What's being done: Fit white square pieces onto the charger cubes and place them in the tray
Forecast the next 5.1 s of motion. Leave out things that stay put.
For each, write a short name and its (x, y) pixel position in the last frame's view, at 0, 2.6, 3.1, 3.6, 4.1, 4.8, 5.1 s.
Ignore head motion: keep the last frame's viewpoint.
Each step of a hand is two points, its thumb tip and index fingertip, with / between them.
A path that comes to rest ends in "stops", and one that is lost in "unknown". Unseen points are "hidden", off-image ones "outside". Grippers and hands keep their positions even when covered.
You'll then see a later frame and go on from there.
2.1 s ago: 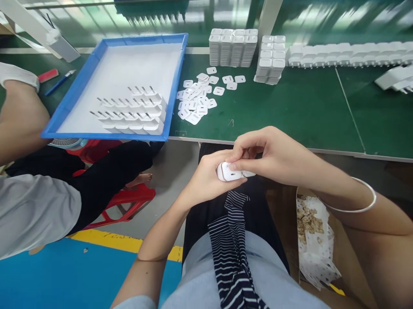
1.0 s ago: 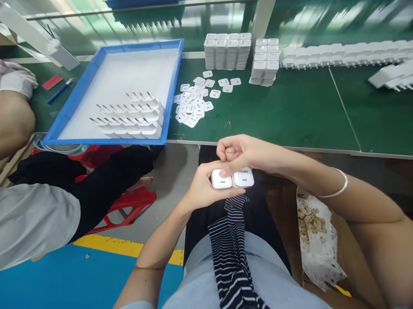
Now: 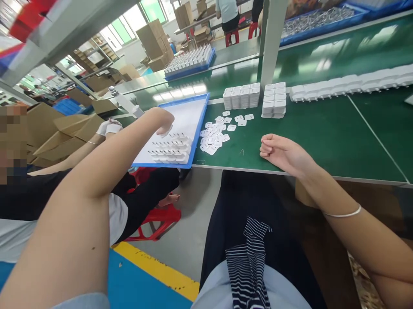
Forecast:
pair of white charger cubes: hidden (316, 104) (256, 174) (232, 187) (238, 220) (242, 229) (234, 200)
white square cover piece: hidden (227, 199) (255, 156) (250, 175) (256, 209) (259, 211) (256, 208)
left hand: (170, 138)/(170, 131) (211, 220)/(226, 201) (276, 187)/(258, 155) (243, 202)/(249, 176) (242, 234)/(261, 218) (240, 237)/(262, 226) (246, 210)/(247, 187)
right hand: (263, 141)/(267, 141) (301, 108)/(309, 100) (247, 190)/(280, 165) (259, 179)/(253, 171) (260, 205)/(256, 202) (257, 218)/(252, 207) (270, 182)/(267, 185)

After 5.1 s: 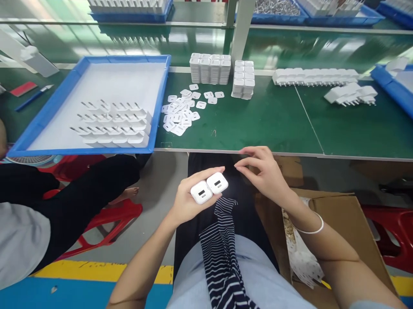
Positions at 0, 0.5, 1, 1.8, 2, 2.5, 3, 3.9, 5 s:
pair of white charger cubes: (209, 188) (216, 193) (220, 194) (221, 193) (222, 193) (218, 189) (194, 179) (192, 173) (203, 175)
white square cover piece: (233, 191) (229, 186) (228, 186) (227, 184) (228, 184) (225, 180) (200, 172) (195, 164) (205, 164)
white square cover piece: hidden hidden hidden hidden hidden hidden hidden (197, 158) (200, 181)
left hand: (222, 196)/(223, 172) (219, 197)/(226, 176) (223, 197)/(228, 174) (223, 196)/(228, 174) (224, 196)/(228, 174) (219, 192)/(226, 171) (202, 184)/(202, 165) (199, 176)/(194, 156) (215, 178)/(209, 158)
right hand: (240, 165)/(237, 168) (230, 191)/(229, 182) (229, 188)/(229, 180) (227, 187)/(231, 176) (226, 188)/(241, 173) (223, 183)/(238, 171) (196, 136)/(202, 134) (192, 160)/(204, 160) (201, 187)/(197, 177)

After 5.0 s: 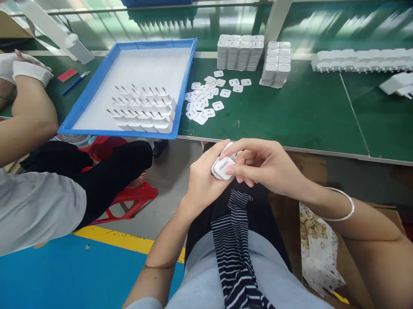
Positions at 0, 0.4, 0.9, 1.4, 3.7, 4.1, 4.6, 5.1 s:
small bunch of white chargers: (398, 84) (398, 84) (398, 84) (398, 84) (404, 76) (328, 84) (326, 77) (336, 72)
small bunch of white chargers: outside outside outside outside outside outside outside (353, 78)
right hand: (226, 173)/(222, 163) (224, 176)/(231, 156) (222, 172)/(244, 160) (238, 152)/(247, 154) (380, 73)/(409, 68) (310, 83)/(336, 75) outside (348, 69)/(366, 60)

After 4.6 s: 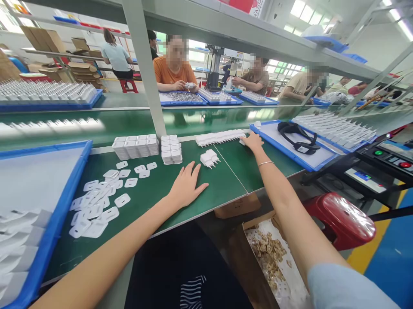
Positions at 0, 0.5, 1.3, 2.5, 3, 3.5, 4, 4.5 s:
small bunch of white chargers: (209, 158) (213, 155) (207, 157) (207, 157) (214, 160) (208, 171) (205, 169) (211, 171)
small bunch of white chargers: (245, 141) (226, 150) (222, 155) (222, 155) (226, 157) (224, 168) stops
long row of white chargers: (221, 136) (221, 136) (217, 137) (216, 146) (221, 145) (221, 145) (222, 147) (220, 153)
left hand: (207, 182)/(200, 165) (212, 163)/(214, 152) (209, 133)/(205, 129) (204, 142)/(205, 137) (217, 166)/(217, 154) (210, 160)/(213, 150) (201, 154)/(203, 145) (213, 168)/(216, 157)
right hand: (242, 136)/(248, 133) (221, 147)/(226, 140) (226, 129)/(233, 127) (225, 139)/(235, 135) (226, 161)/(225, 154) (224, 166)/(226, 157) (201, 174)/(206, 159) (220, 167)/(227, 155)

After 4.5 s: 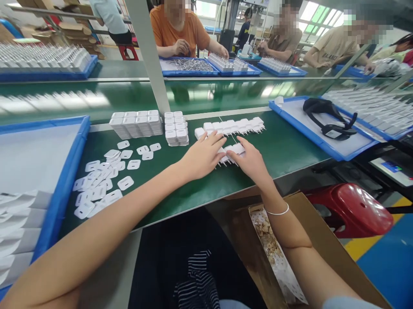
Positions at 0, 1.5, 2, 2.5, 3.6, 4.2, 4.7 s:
small bunch of white chargers: (236, 151) (208, 165) stops
pair of white charger cubes: hidden outside (91, 299) (92, 297) (120, 208) (124, 212) (128, 212)
white square cover piece: hidden hidden (117, 175) (128, 180) (131, 191) (129, 203) (132, 203)
few white square cover pieces: hidden hidden hidden hidden (110, 188) (116, 190) (122, 190)
left hand: (223, 152)/(226, 140) outside/(93, 283) (111, 296)/(106, 266) (115, 296)/(110, 264) (141, 204)/(119, 188) (141, 207)/(123, 193) (144, 208)/(130, 194)
right hand: (230, 151)/(239, 136) (98, 200)/(97, 183) (122, 182)/(116, 178) (131, 186)/(125, 179) (126, 199)/(126, 180) (123, 211)/(123, 193) (120, 215)/(145, 184)

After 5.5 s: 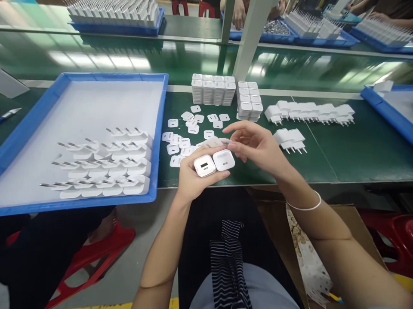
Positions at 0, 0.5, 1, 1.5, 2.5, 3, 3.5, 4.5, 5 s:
pair of white charger cubes: (214, 163) (213, 158) (218, 164) (218, 164) (220, 164) (220, 163) (219, 163) (153, 149) hidden
white square cover piece: (224, 160) (222, 154) hidden hidden hidden (227, 156) (228, 160) (168, 141) hidden
white square cover piece: hidden (241, 128) (215, 167) (213, 168) (217, 167) (215, 167) (211, 166) (140, 157) hidden
few white square cover pieces: (216, 142) (216, 138) (218, 142) (216, 142) (221, 145) (221, 144) (221, 143) (148, 111) hidden
left hand: (232, 175)/(225, 150) (230, 166)/(223, 145) (231, 165)/(232, 157) (230, 167)/(231, 155) (233, 167)/(233, 151) (233, 166)/(233, 148) (233, 171)/(228, 150) (174, 155)/(170, 120) unknown
right hand: (227, 149)/(225, 137) (243, 129)/(239, 126) (217, 164)/(213, 164) (215, 165)/(212, 164) (220, 166)/(229, 156) (214, 165)/(233, 150) (233, 138)/(232, 135) (258, 156)/(247, 142) (246, 153)/(235, 153)

